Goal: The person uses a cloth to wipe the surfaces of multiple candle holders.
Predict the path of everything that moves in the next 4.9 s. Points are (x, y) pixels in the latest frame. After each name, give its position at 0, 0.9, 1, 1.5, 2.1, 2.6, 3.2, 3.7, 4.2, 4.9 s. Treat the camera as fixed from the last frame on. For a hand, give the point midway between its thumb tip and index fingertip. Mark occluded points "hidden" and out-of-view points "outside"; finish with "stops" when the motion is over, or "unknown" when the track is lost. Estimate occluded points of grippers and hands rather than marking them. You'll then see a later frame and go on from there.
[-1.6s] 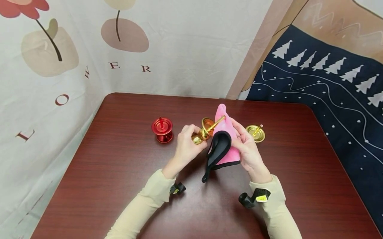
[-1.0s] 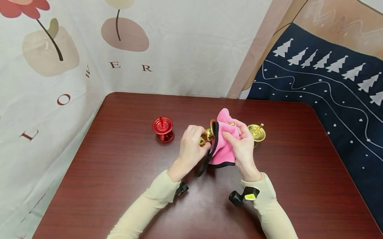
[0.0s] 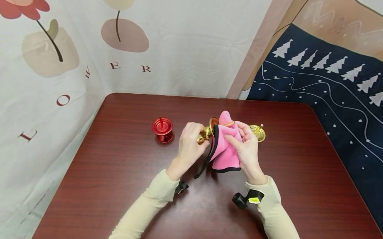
gold candle holder: (209, 131) (206, 130) (206, 130) (210, 129) (208, 127) (209, 126) (210, 128) (214, 138) (213, 137) (213, 134)
pink cloth with black trim: (226, 145) (235, 147) (231, 149) (222, 152) (222, 150) (228, 146) (227, 148) (234, 139) (238, 145) (232, 162)
left hand: (201, 136) (198, 136) (199, 135) (200, 132) (199, 130) (199, 131) (199, 132) (204, 143) (204, 142) (201, 137)
right hand: (224, 130) (233, 130) (229, 132) (219, 131) (222, 133) (226, 134) (225, 139) (231, 134) (232, 138) (227, 142)

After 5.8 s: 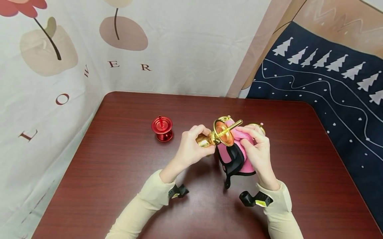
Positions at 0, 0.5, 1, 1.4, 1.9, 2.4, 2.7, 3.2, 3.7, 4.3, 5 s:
gold candle holder: (216, 137) (212, 127) (217, 124) (224, 123) (228, 121) (224, 115) (219, 114) (217, 115) (217, 115) (216, 115) (213, 117)
pink cloth with black trim: (236, 153) (229, 153) (224, 153) (224, 152) (226, 151) (224, 150) (227, 147) (225, 147) stops
left hand: (208, 143) (205, 134) (210, 132) (214, 135) (211, 132) (207, 125) (203, 124) (203, 125) (202, 125) (200, 126) (199, 127)
right hand: (235, 134) (234, 135) (227, 132) (230, 130) (232, 128) (224, 133) (225, 133) (224, 133) (221, 133) stops

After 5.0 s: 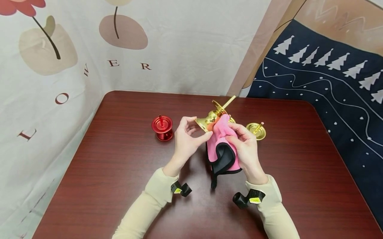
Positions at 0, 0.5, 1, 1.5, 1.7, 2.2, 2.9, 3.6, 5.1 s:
gold candle holder: (213, 116) (215, 124) (216, 121) (214, 120) (215, 119) (218, 120) (212, 117) (205, 123) (197, 120)
pink cloth with black trim: (223, 147) (224, 149) (224, 151) (221, 155) (219, 155) (217, 155) (220, 153) (221, 154) (231, 149)
left hand: (199, 126) (204, 133) (204, 134) (200, 129) (199, 129) (202, 129) (200, 126) (200, 132) (192, 125)
right hand: (221, 131) (222, 130) (218, 136) (216, 138) (217, 135) (218, 131) (218, 132) (214, 134) (230, 131)

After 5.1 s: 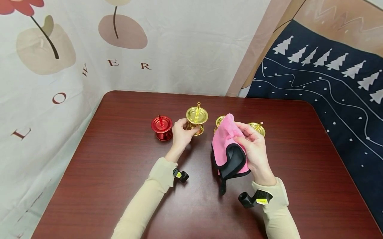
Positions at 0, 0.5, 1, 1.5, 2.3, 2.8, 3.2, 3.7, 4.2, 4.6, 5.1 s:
left hand: (191, 125) (191, 128) (191, 130) (191, 130) (185, 135) (170, 142) (155, 137) (155, 131) (156, 132) (158, 131) (157, 129)

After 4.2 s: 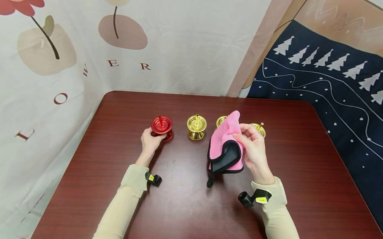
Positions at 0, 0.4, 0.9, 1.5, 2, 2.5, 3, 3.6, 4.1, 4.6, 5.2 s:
red candle holder: (162, 127) (163, 127) (163, 126) (171, 125) (180, 128) (195, 131) (204, 130) (211, 131) (212, 132) (208, 128) (211, 132)
left hand: (156, 132) (158, 131) (157, 130) (164, 129) (172, 131) (185, 135) (195, 134) (199, 134) (199, 135) (196, 132) (198, 135)
right hand: (231, 131) (231, 131) (231, 131) (231, 130) (232, 130) (228, 128) (230, 127) (221, 129) (227, 127) stops

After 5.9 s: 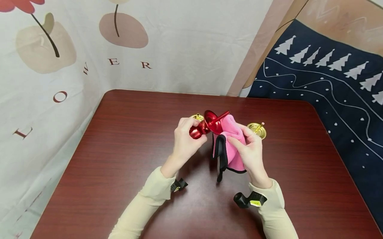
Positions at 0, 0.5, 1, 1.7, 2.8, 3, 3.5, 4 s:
red candle holder: (206, 126) (209, 126) (207, 126) (210, 137) (209, 132) stops
pink cloth with black trim: (229, 145) (226, 150) (222, 152) (234, 151) (228, 159) (226, 165) (226, 162) (233, 157)
left hand: (196, 130) (197, 130) (195, 129) (199, 142) (196, 135) (195, 133) (197, 135) (197, 136)
right hand: (225, 131) (222, 137) (217, 138) (226, 133) (219, 143) (218, 142) (217, 145) (225, 137)

